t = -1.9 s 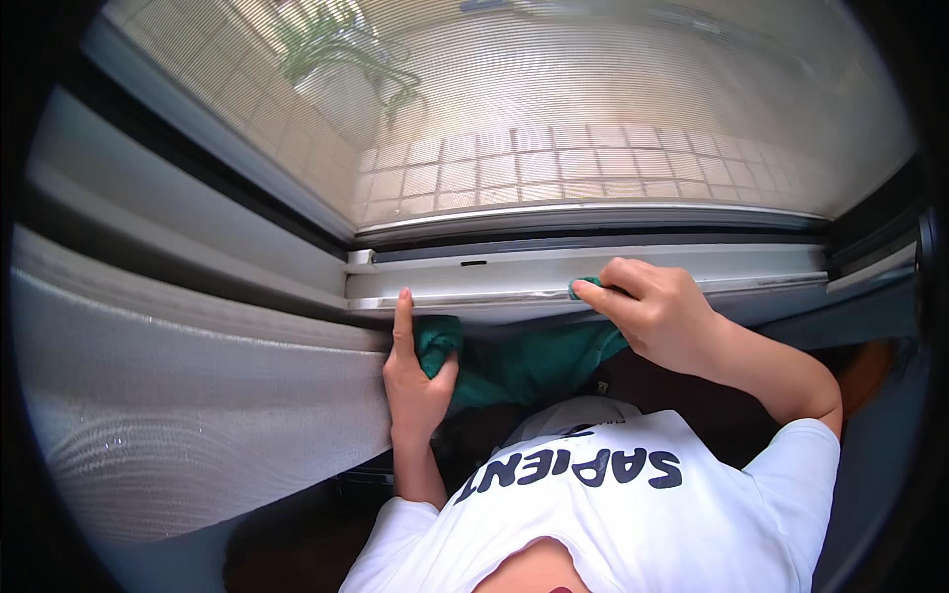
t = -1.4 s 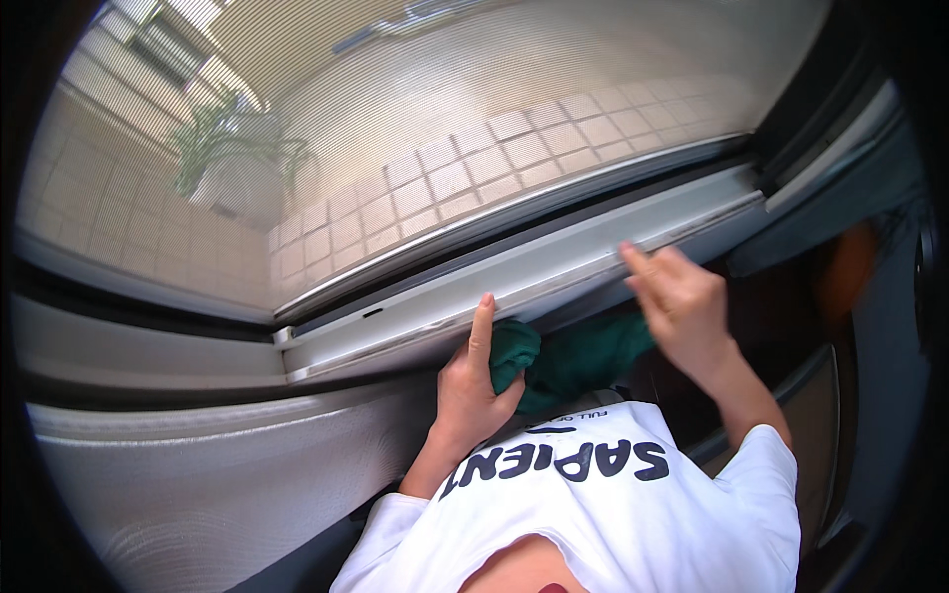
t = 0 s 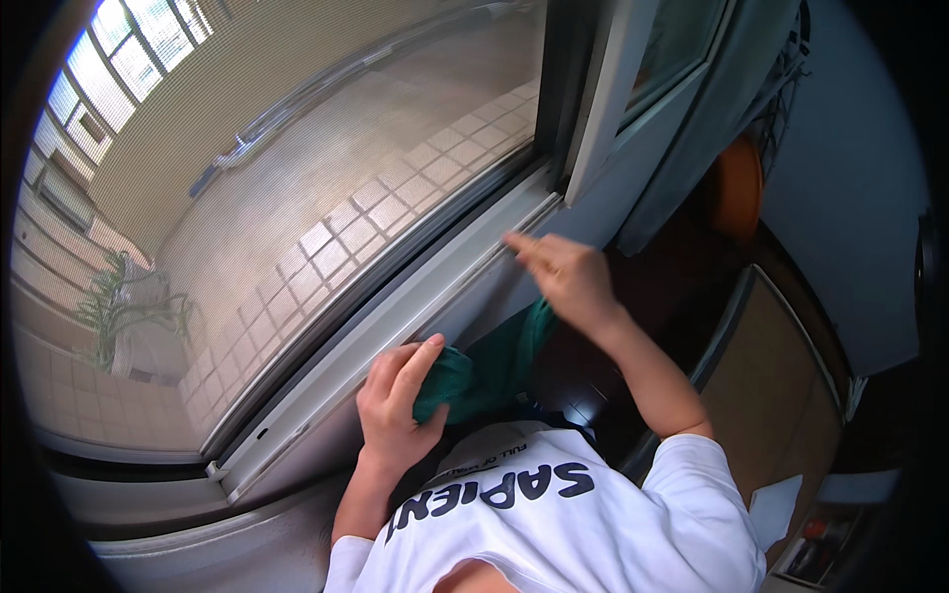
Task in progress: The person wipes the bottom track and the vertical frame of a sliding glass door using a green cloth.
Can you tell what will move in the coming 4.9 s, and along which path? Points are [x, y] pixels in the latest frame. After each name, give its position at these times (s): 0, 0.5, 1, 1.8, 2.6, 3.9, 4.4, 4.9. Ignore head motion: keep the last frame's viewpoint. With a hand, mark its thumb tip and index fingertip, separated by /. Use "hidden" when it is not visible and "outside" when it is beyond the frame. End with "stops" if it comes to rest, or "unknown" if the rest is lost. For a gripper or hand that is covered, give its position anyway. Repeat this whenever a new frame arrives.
green cloth: [486, 374] [490, 348] [496, 339] [478, 330] [493, 330] [470, 344] [478, 336] [476, 352]
left hand: [428, 396]/[430, 338] [416, 352]/[415, 301] [417, 364]/[409, 312] [437, 375]/[442, 317] [439, 377]/[448, 320] [435, 377]/[449, 323] [439, 370]/[448, 321] unknown
right hand: [523, 258]/[507, 232] [556, 236]/[544, 216] [543, 239]/[542, 228] [527, 247]/[521, 236] [553, 233]/[536, 215] [522, 263]/[508, 242] [529, 256]/[515, 233] [520, 269]/[503, 248]

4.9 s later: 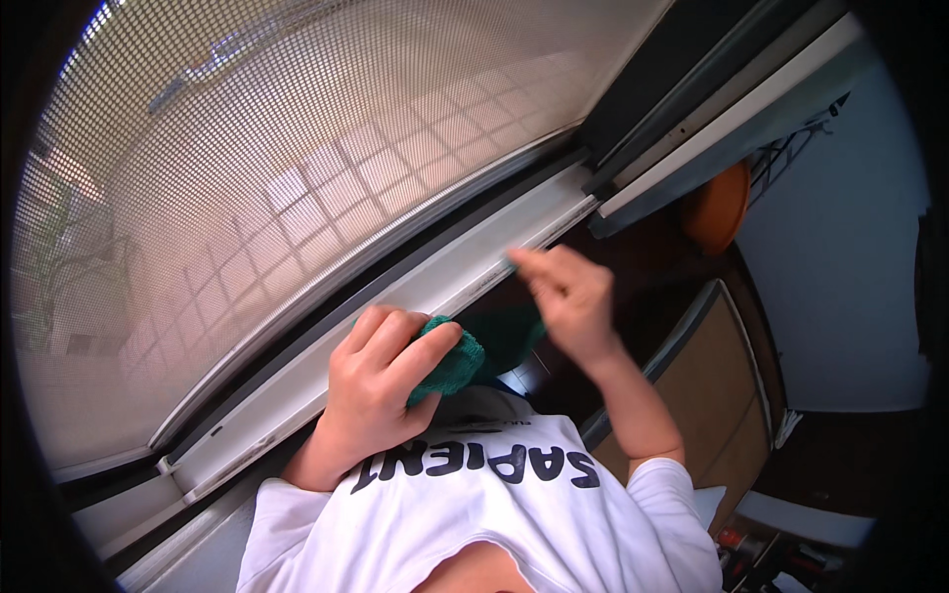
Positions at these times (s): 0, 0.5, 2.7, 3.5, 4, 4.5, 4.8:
green cloth: [472, 356] [464, 354] [474, 346] [455, 362] [465, 350] [456, 362] [452, 362]
right hand: [534, 267]/[521, 241] [513, 278]/[501, 254] [533, 256]/[525, 235] [492, 292]/[479, 269] [526, 258]/[516, 238] [481, 301]/[465, 283] [496, 287]/[480, 268]

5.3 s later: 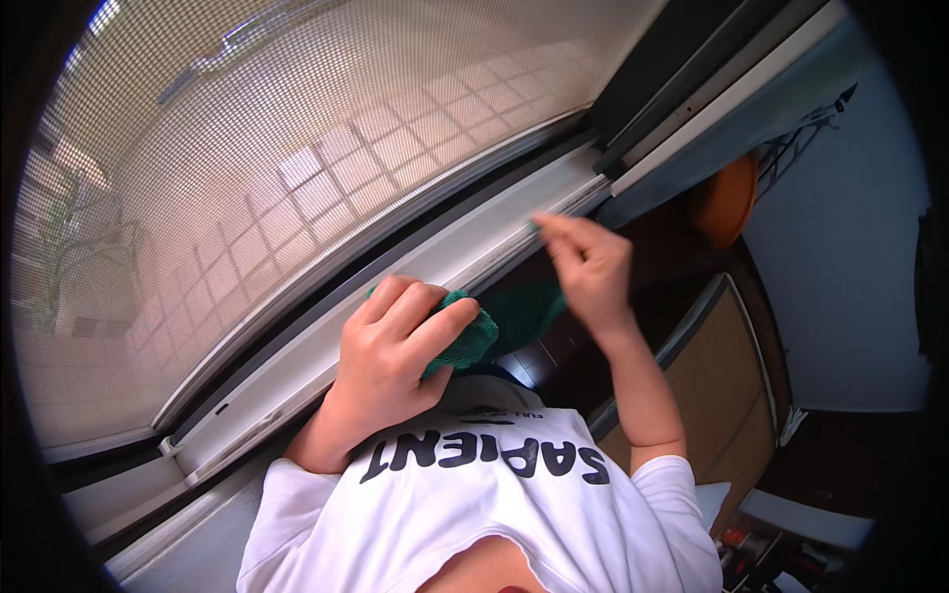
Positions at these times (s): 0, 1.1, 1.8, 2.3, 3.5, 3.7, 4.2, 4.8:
green cloth: [489, 326] [506, 316] [500, 319] [471, 339] [489, 328] [469, 343] [477, 334] [471, 340]
right hand: [546, 236]/[533, 219] [576, 210]/[565, 192] [569, 217]/[560, 195] [517, 276]/[496, 250] [553, 225]/[544, 201] [493, 280]/[476, 256] [527, 257]/[509, 232] [537, 246]/[525, 222]

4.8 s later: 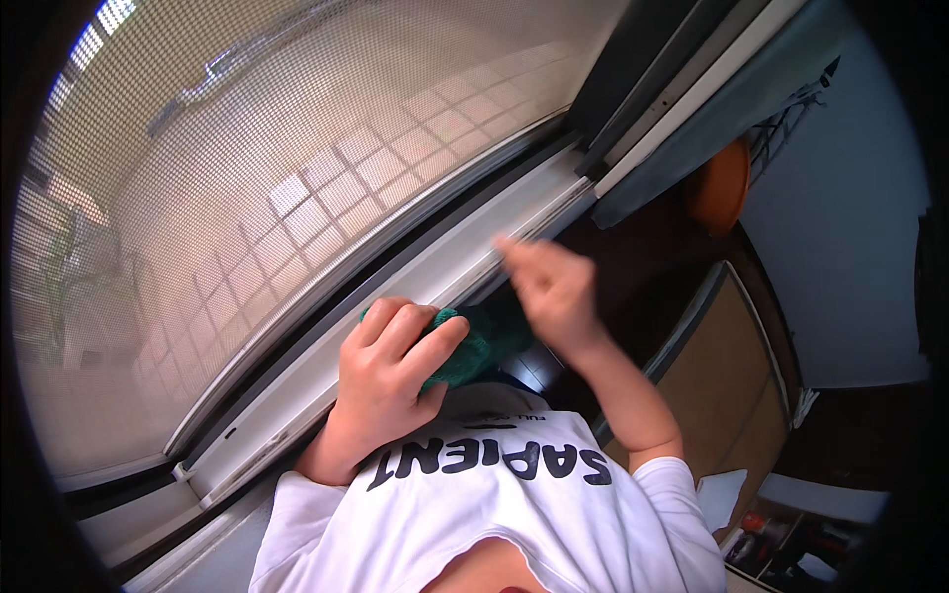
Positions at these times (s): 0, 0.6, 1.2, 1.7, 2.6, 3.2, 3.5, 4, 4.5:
green cloth: [467, 353] [486, 357] [473, 361] [503, 377] [520, 336] [547, 337] [544, 345] [501, 313] [478, 321]
left hand: [430, 374]/[459, 326] [425, 370]/[454, 323] [441, 379]/[450, 362] [504, 368]/[486, 361] [502, 301]/[514, 304] [528, 315]/[536, 318] [519, 328]/[527, 310] [447, 317]/[423, 283] [464, 334]/[442, 298]
right hand: [527, 252]/[513, 229] [556, 272]/[525, 250] [561, 277]/[545, 261] [552, 289]/[562, 288] [579, 312]/[538, 296] [620, 341]/[609, 312] [609, 330]/[593, 280] [580, 225]/[579, 187] [548, 263]/[535, 239]

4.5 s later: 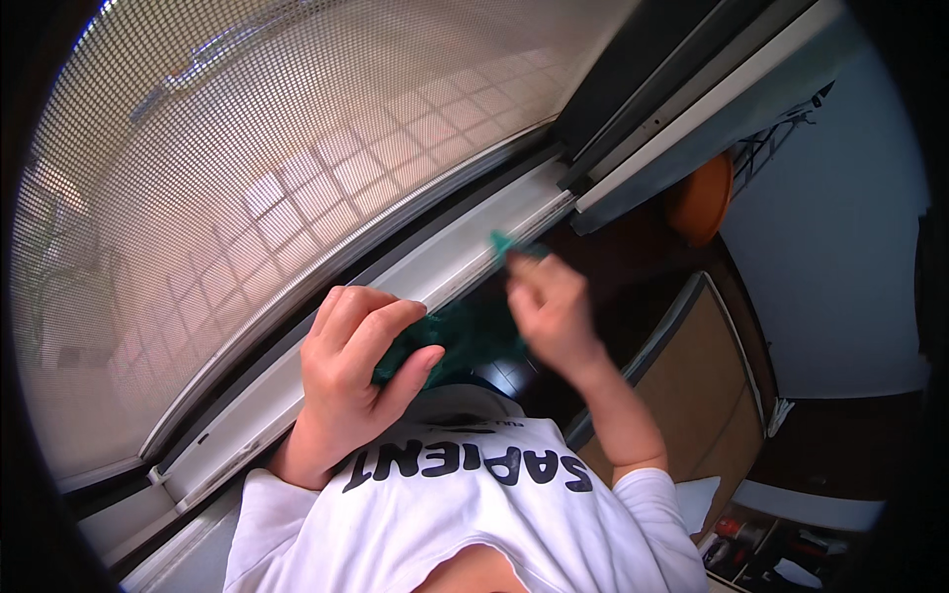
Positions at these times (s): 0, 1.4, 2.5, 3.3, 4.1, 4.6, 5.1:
green cloth: [452, 334] [479, 329] [483, 331] [484, 329] [477, 330] [482, 333] [473, 332]
right hand: [525, 275]/[513, 250] [528, 279]/[511, 257] [528, 255]/[521, 234] [528, 255]/[525, 232] [517, 266]/[512, 248] [517, 264]/[507, 244] [509, 274]/[496, 254]

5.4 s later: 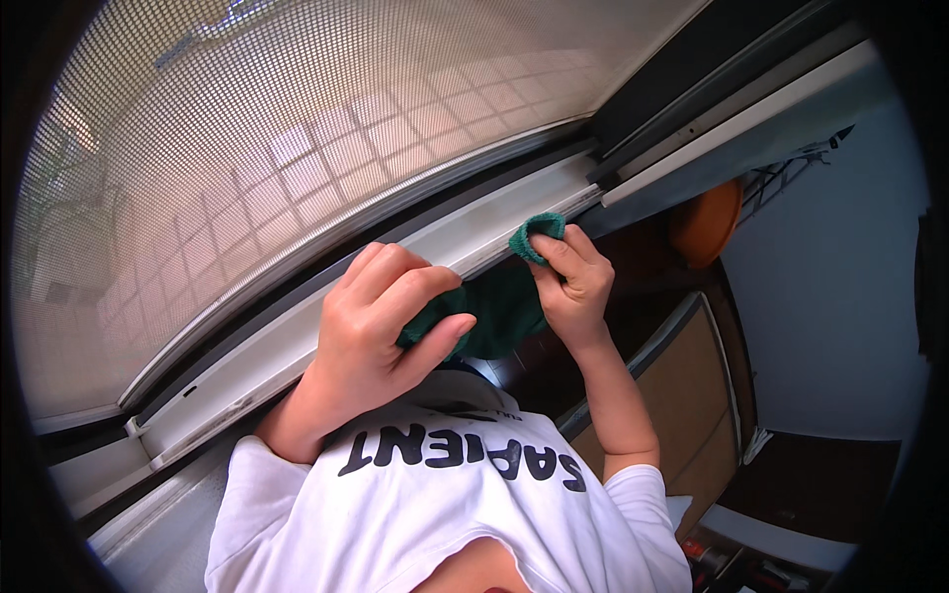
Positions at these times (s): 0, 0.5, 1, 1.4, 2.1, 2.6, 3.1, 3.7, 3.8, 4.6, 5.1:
green cloth: [492, 308] [487, 306] [490, 306] [486, 305] [482, 305] [489, 305] [461, 317] [505, 329] [507, 336] [323, 390] [550, 359]
right hand: [530, 259]/[524, 238] [520, 270]/[510, 246] [523, 273]/[514, 247] [510, 276]/[496, 254] [512, 279]/[497, 258] [509, 274]/[496, 250] [506, 272]/[498, 239] [547, 252]/[540, 216] [563, 244]/[557, 205] [340, 377]/[301, 347] [609, 248]/[580, 260]

